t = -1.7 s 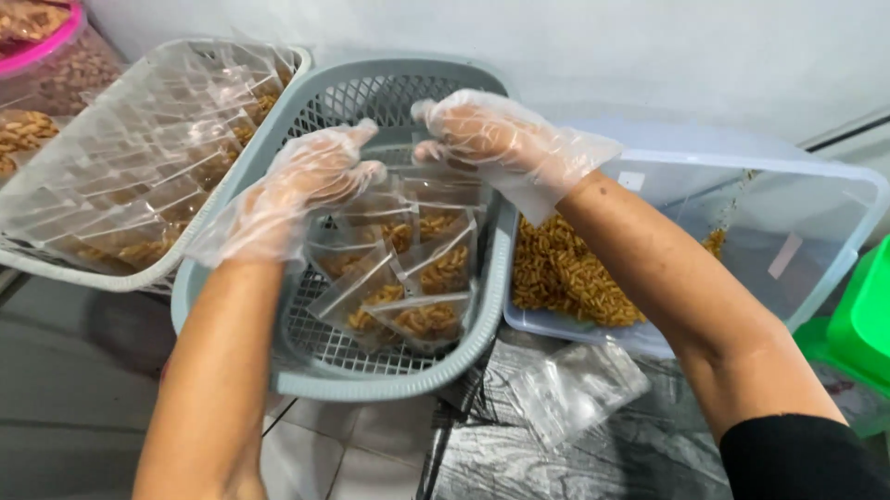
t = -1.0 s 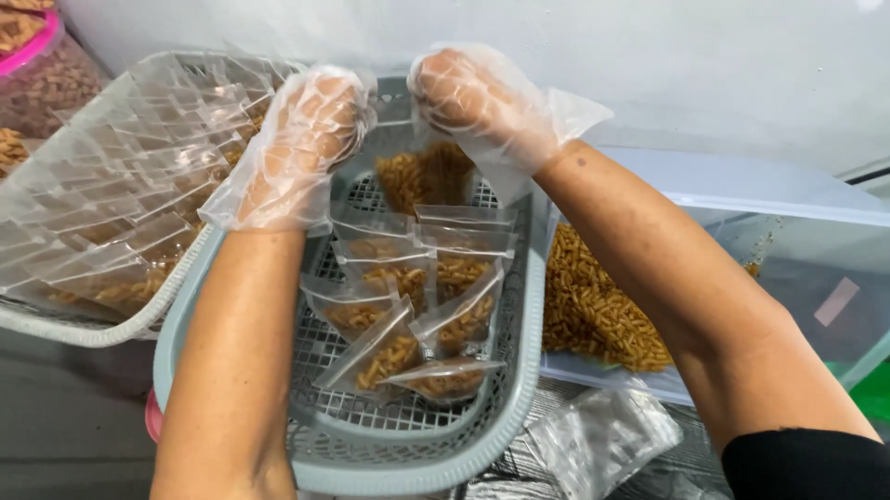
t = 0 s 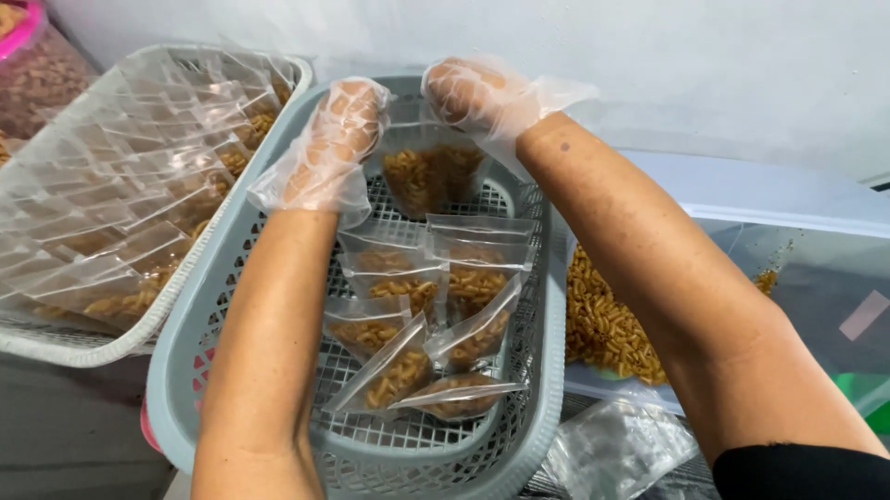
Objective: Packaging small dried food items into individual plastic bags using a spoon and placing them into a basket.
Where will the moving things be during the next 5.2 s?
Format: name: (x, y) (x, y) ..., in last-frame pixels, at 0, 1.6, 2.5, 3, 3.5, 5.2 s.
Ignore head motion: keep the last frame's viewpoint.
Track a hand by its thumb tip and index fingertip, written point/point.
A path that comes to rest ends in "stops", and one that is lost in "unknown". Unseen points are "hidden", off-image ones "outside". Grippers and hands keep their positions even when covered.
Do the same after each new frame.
filled snack bag: (410, 174) (392, 161) (392, 161) (392, 161) (392, 161) hidden
filled snack bag: (456, 167) (445, 120) (445, 120) (445, 120) hidden hidden
filled snack bag: (399, 285) (399, 285) (396, 272) (376, 185) (366, 193) (366, 193)
filled snack bag: (477, 278) (477, 278) (458, 246) (457, 180) (462, 208) (462, 208)
filled snack bag: (389, 372) (389, 372) (389, 372) (389, 372) (389, 372) (365, 229)
filled snack bag: (459, 396) (459, 396) (459, 396) (459, 396) (459, 396) (452, 245)
left hand: (385, 103)/(373, 118) (396, 193)/(396, 176) (360, 212)/(353, 226) (349, 150)/(349, 140) (344, 187)/(348, 98) (351, 178)/(350, 166)
right hand: (443, 109)/(452, 105) (445, 229)/(448, 222) (450, 159)/(446, 153) (453, 94)/(464, 117) (414, 138)/(432, 146) (461, 154)/(455, 159)

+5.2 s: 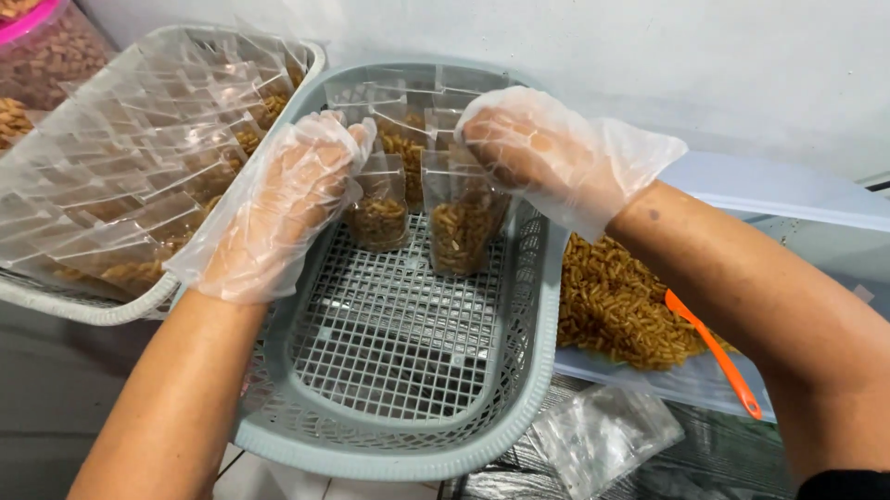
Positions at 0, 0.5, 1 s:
filled snack bag: (459, 222) (461, 245) hidden
left hand: (365, 158)/(363, 147) (402, 293)/(393, 278) (440, 308)/(421, 260)
right hand: (472, 135)/(465, 141) (437, 182)/(440, 188) (426, 134)/(362, 171)

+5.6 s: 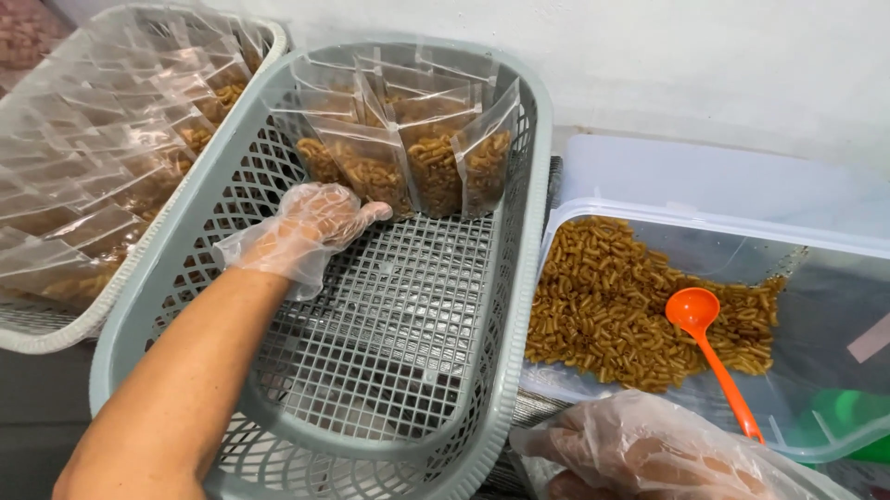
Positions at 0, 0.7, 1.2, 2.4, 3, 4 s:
stack of empty plastic bags: hidden outside (645, 488) (610, 469) outside outside
clear plastic zip bag: hidden hidden hidden outside (639, 452) outside
left hand: (391, 206)/(338, 238) (481, 291)/(482, 247) outside outside outside/(533, 472) outside

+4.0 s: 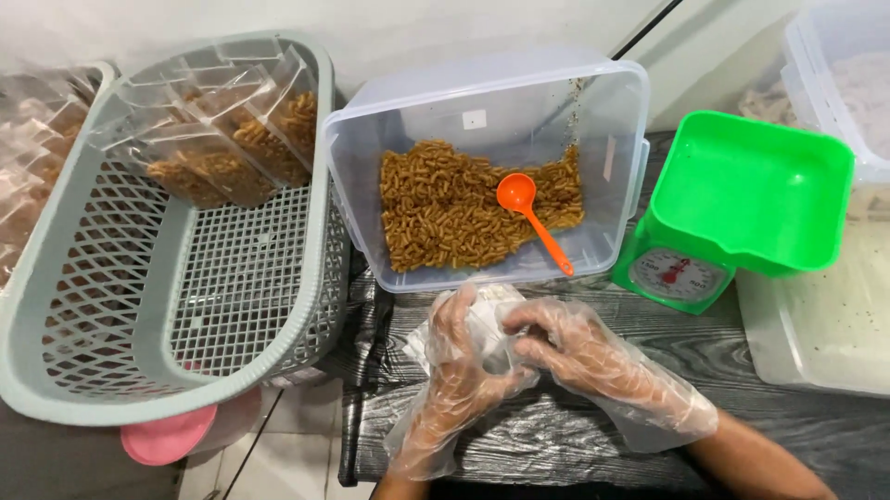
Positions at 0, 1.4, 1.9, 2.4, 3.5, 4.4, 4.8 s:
orange plastic spoon: (531, 218) (531, 218) (531, 218) (531, 218) (524, 218) (558, 206) (560, 210)
clear plastic zip bag: (494, 340) (514, 358) (516, 341) (495, 357) (456, 346) (449, 352) (449, 351)
left hand: (534, 356)/(472, 301) (521, 437)/(513, 312) (469, 376)/(502, 354) (499, 416)/(498, 290) (466, 327)/(497, 298) (464, 331)/(492, 303) (477, 331)/(489, 310)
right hand: (520, 341)/(509, 321) (552, 382)/(524, 366) (578, 325)/(542, 311) (520, 365)/(497, 361) (549, 274)/(541, 250) (542, 206)/(540, 199) (537, 210)/(541, 207)

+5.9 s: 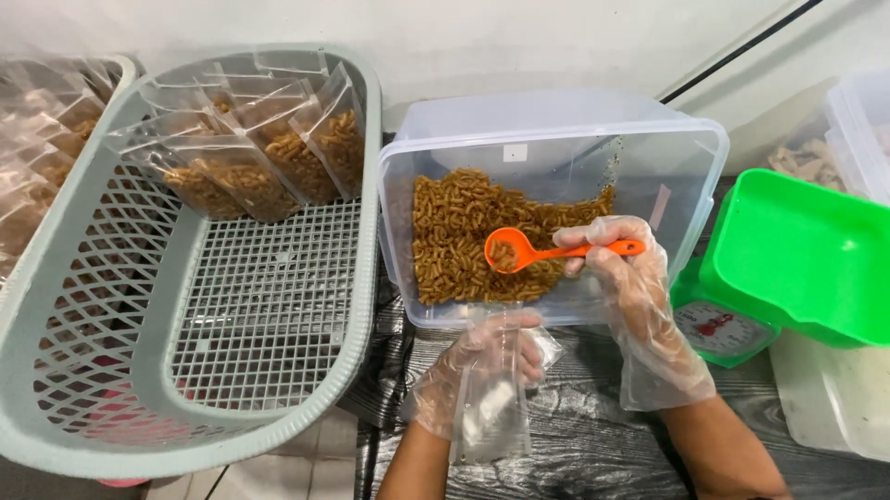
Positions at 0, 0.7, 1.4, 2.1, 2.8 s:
orange plastic spoon: (545, 253) (524, 307) (560, 251) (553, 241) (531, 309)
left hand: (479, 340)/(540, 324) (481, 347)/(517, 310) (481, 361)/(540, 332) (487, 361)/(544, 338) (491, 361)/(531, 335)
right hand: (588, 246)/(594, 238) (579, 378)/(545, 358) (557, 255)/(558, 251) (593, 233)/(604, 227) (578, 374)/(545, 351)

